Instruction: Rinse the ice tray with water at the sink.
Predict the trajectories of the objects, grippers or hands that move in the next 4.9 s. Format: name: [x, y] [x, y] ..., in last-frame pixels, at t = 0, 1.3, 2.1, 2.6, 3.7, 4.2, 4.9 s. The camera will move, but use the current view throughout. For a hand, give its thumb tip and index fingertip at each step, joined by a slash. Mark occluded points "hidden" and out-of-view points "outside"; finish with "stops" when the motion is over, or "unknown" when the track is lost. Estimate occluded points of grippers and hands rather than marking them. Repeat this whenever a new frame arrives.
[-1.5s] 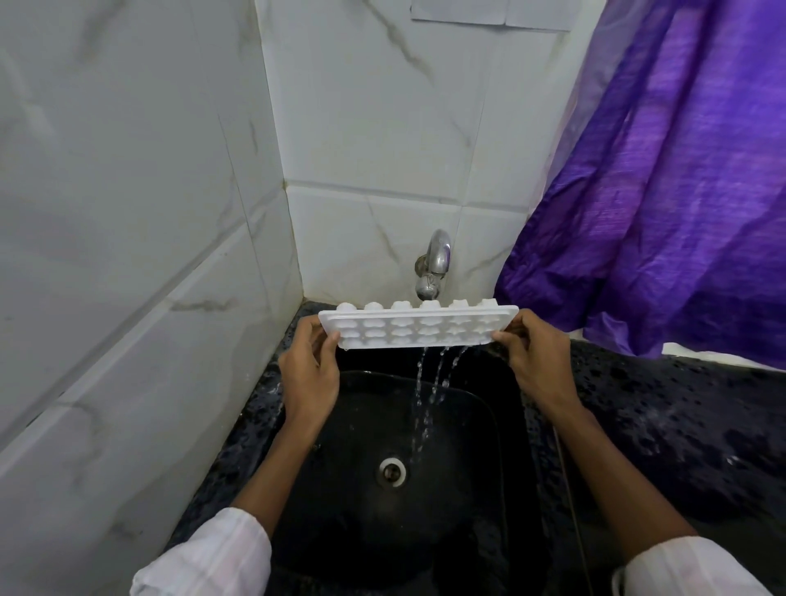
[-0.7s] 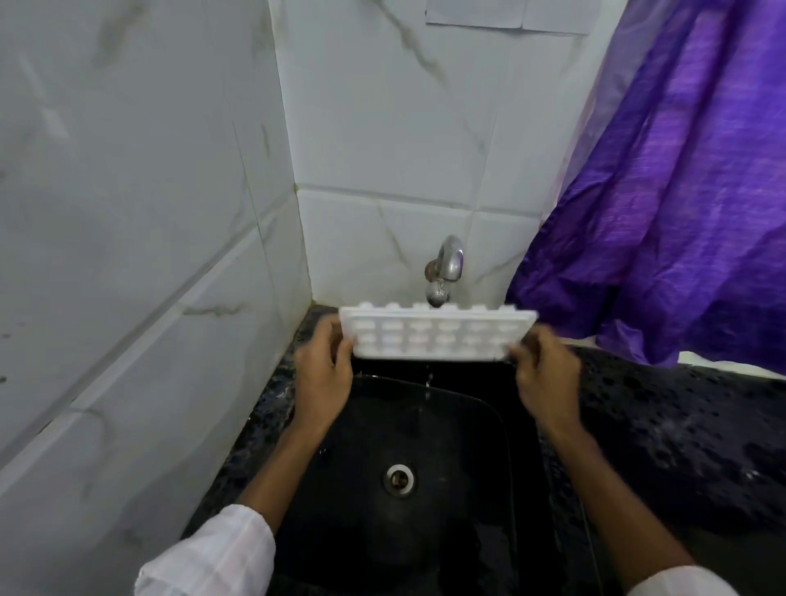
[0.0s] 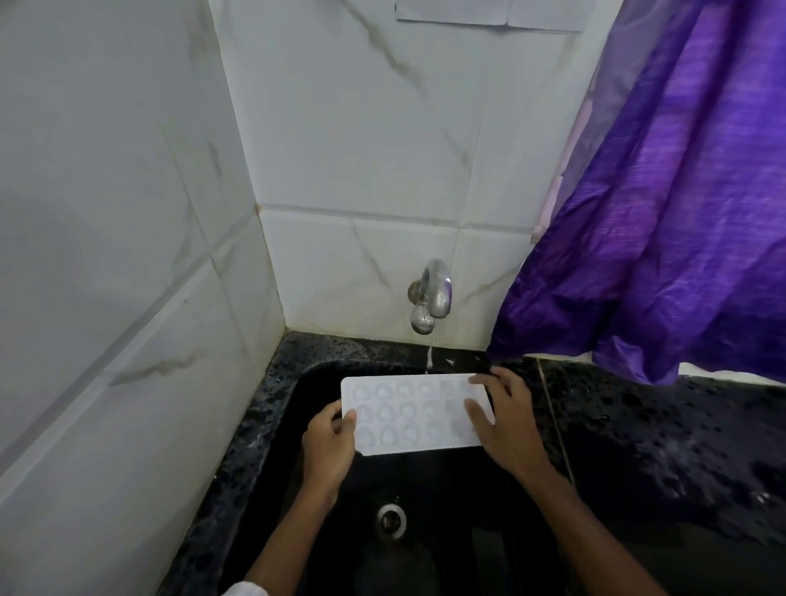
white plastic ice tray: [418, 413] [415, 396] [416, 359] [414, 362] [412, 341] [412, 340] [413, 350]
left hand: [351, 412]/[359, 407] [345, 399]/[357, 394] [345, 365]/[358, 363] [342, 367]/[354, 359] [342, 350]/[351, 344] [341, 351]/[353, 345] [339, 357]/[353, 353]
right hand: [469, 401]/[469, 384] [414, 384]/[417, 366] [422, 363]/[428, 352] [420, 364]/[425, 355] [426, 369]/[442, 341] [421, 371]/[433, 349] [427, 383]/[434, 358]

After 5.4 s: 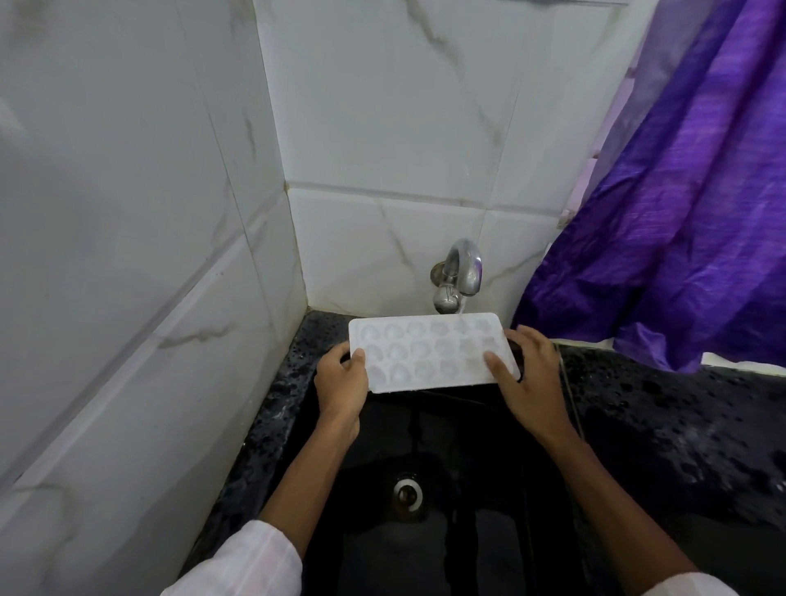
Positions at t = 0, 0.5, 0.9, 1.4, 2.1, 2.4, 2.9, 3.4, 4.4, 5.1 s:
white plastic ice tray: [432, 351] [435, 412] [453, 388] [471, 358] [444, 444] [428, 436] [434, 479] [432, 429] [398, 389] [401, 391]
left hand: [355, 351]/[368, 345] [360, 402]/[363, 390] [368, 381]/[372, 374] [370, 361]/[375, 349] [365, 423]/[357, 398] [420, 465]/[413, 447] [399, 460]/[415, 453] [373, 446]/[370, 433] [338, 404]/[344, 394] [334, 403]/[341, 398]
right hand: [488, 355]/[500, 333] [500, 421]/[506, 411] [519, 403]/[525, 396] [548, 374]/[556, 364] [507, 481]/[513, 462] [451, 507]/[471, 482] [492, 444]/[491, 428] [485, 422]/[489, 407] [442, 370]/[443, 348] [440, 370]/[448, 352]

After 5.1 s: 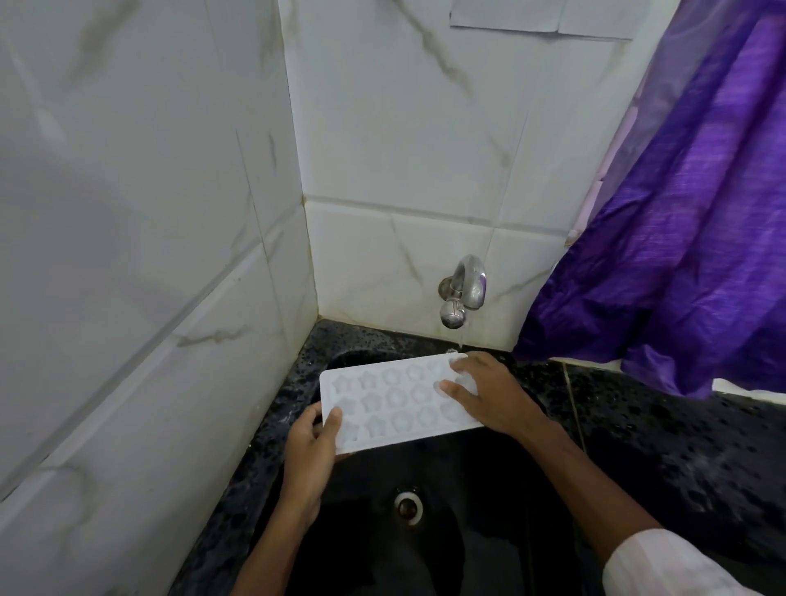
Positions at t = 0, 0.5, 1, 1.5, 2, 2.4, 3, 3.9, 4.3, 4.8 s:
white plastic ice tray: [404, 401] [404, 398] [403, 392] [403, 385] [401, 380] [399, 372] [394, 357] [395, 365] [396, 369] [405, 387]
left hand: [338, 408]/[345, 404] [338, 408]/[352, 412] [334, 404]/[346, 402] [335, 397]/[348, 394] [332, 393]/[344, 388] [333, 386]/[343, 381] [327, 370]/[338, 364] [328, 378]/[333, 371] [328, 382]/[335, 374] [334, 397]/[344, 390]
right hand: [443, 382]/[452, 364] [447, 375]/[455, 358] [449, 370]/[459, 348] [455, 368]/[453, 358] [451, 364]/[453, 350] [452, 356]/[454, 342] [449, 365]/[453, 344] [450, 375]/[453, 351] [451, 380]/[458, 355] [460, 400]/[467, 377]

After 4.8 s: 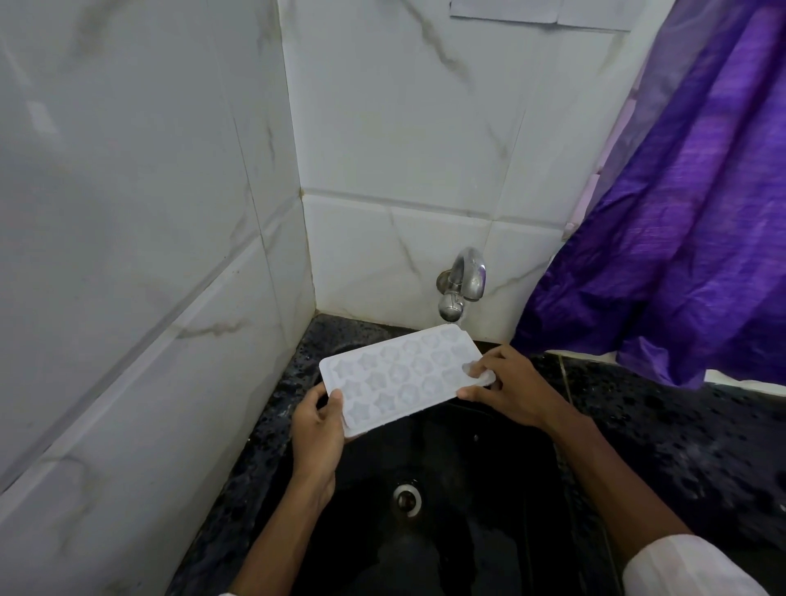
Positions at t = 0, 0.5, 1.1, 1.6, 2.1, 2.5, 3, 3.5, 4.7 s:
white plastic ice tray: [405, 379] [413, 402] [422, 418] [428, 397] [434, 389] [446, 409] [439, 425] [435, 399] [419, 382]
left hand: [335, 390]/[344, 383] [338, 411]/[349, 404] [349, 415]/[353, 407] [350, 393]/[350, 389] [350, 393]/[349, 397] [359, 410]/[361, 401] [362, 428]/[360, 410] [360, 398]/[370, 389] [354, 377]/[365, 366]
right hand: [460, 392]/[466, 369] [488, 389]/[489, 373] [496, 434]/[501, 432] [508, 420]/[513, 416] [523, 405]/[525, 404] [529, 425]/[530, 427] [515, 426]/[513, 420] [502, 388]/[498, 367] [450, 363]/[450, 353]

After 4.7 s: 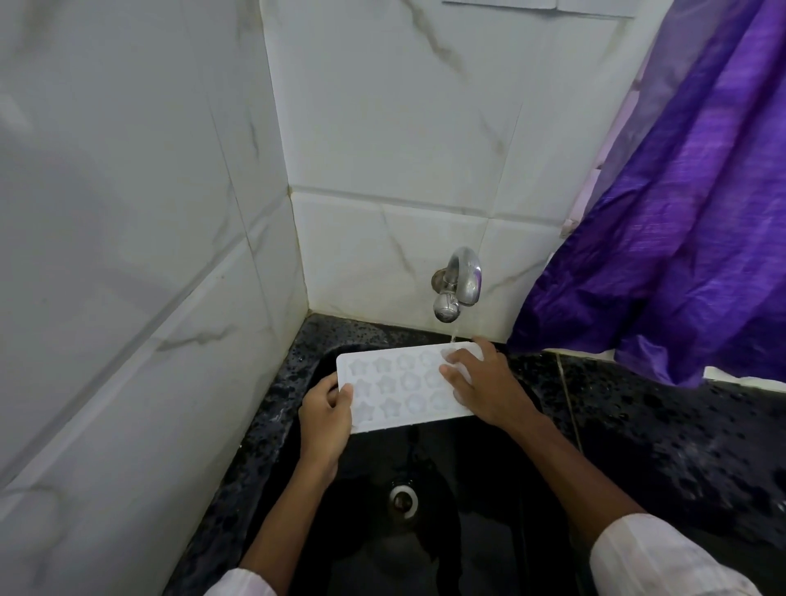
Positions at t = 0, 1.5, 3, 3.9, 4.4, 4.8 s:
white plastic ice tray: [414, 387] [417, 352] [412, 337] [416, 340] [415, 345] [414, 354]
left hand: [347, 383]/[358, 372] [344, 355]/[358, 349] [338, 344]/[351, 336] [344, 344]/[356, 336] [341, 348]/[349, 337] [340, 357]/[349, 345]
right hand: [445, 367]/[445, 356] [451, 354]/[448, 341] [449, 353]/[458, 322] [450, 362]/[455, 346] [455, 361]/[461, 354] [465, 363]/[467, 354]

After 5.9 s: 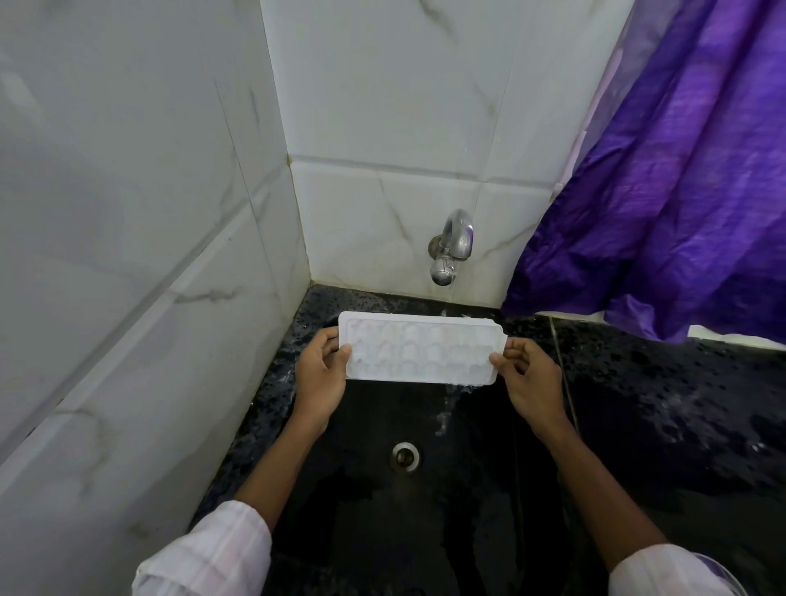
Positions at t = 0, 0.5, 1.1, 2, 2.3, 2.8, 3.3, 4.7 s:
white plastic ice tray: [421, 349] [428, 338] [437, 315] [434, 338] [439, 330] [432, 329] [429, 327] [433, 335]
left hand: [344, 347]/[348, 331] [349, 337]/[353, 322] [350, 318]/[355, 308] [368, 333]/[375, 325] [370, 324]/[377, 316] [365, 323]/[373, 316] [364, 324]/[370, 315] [367, 335]/[372, 325]
right hand: [493, 356]/[500, 345] [500, 347]/[508, 338] [518, 328]/[523, 323] [489, 324]/[493, 306] [447, 310]/[445, 309] [441, 305]/[443, 309] [441, 314]/[437, 303] [450, 320]/[444, 311]

